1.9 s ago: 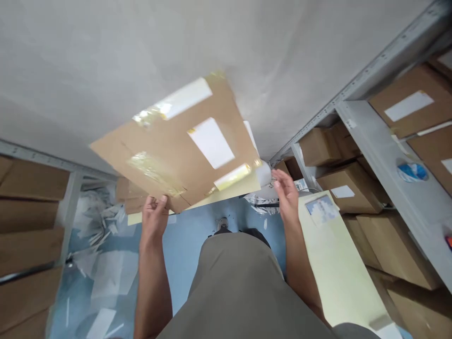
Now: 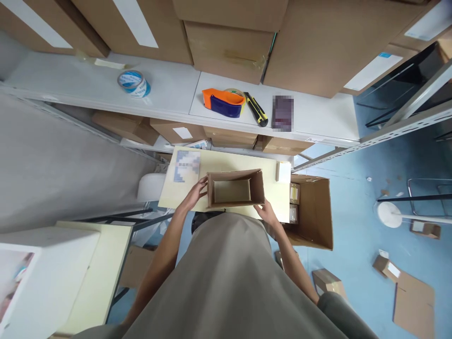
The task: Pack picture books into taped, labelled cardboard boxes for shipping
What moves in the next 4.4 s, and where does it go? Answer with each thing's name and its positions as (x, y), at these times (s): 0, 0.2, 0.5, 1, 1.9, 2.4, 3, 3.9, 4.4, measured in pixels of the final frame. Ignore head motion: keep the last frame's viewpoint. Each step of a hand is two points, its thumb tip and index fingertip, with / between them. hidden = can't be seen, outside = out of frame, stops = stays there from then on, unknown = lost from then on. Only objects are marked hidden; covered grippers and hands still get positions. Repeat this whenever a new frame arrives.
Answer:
cardboard box with white labels: (235, 189) (236, 186) (236, 180) (236, 182) (235, 187) stops
orange and blue tape dispenser: (224, 103) (224, 103) (224, 103) (224, 103) (224, 103) (224, 103) (220, 102) (230, 178) (229, 192)
left hand: (206, 183)/(211, 175) (212, 184)/(215, 173) (209, 181)/(210, 174) (215, 183)/(211, 176) (213, 184)/(214, 184) (213, 184)/(206, 174) (223, 125)/(223, 107) (220, 198)/(219, 194) (210, 183)/(213, 185)
right hand: (253, 204)/(251, 194) (254, 198)/(253, 186) (270, 185)/(264, 179) (257, 183)/(256, 178) (258, 185)/(256, 184) (258, 184)/(261, 177) (226, 116)/(227, 97) (224, 195)/(227, 186) (228, 208)/(232, 199)

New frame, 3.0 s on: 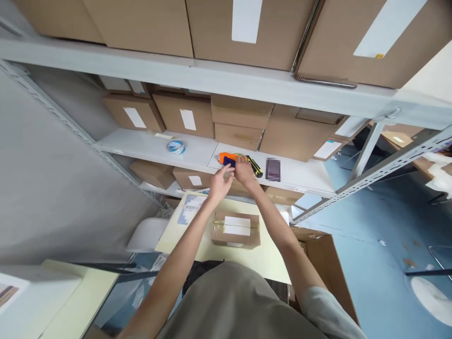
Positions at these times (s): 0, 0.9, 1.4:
orange and blue tape dispenser: (230, 160) (233, 217) (231, 231)
left hand: (232, 174)/(233, 163) (224, 231)/(223, 229) (218, 214)/(219, 219)
right hand: (233, 169)/(235, 158) (228, 227)/(230, 222) (231, 241)/(234, 235)

